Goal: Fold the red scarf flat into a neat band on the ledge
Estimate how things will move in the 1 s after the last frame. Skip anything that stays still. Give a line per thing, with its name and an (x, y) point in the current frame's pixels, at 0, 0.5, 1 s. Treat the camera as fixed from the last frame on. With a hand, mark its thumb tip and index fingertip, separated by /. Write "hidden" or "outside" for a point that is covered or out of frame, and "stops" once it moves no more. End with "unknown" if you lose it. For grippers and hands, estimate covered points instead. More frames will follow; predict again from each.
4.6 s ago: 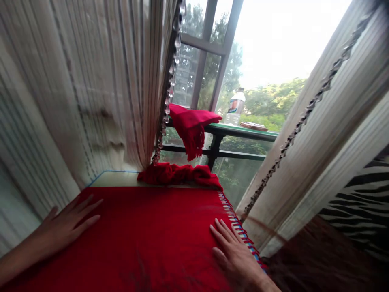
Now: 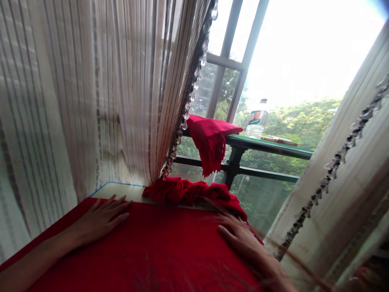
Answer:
left hand: (127, 216)/(131, 203) (126, 216)/(131, 202) (169, 208)/(180, 194)

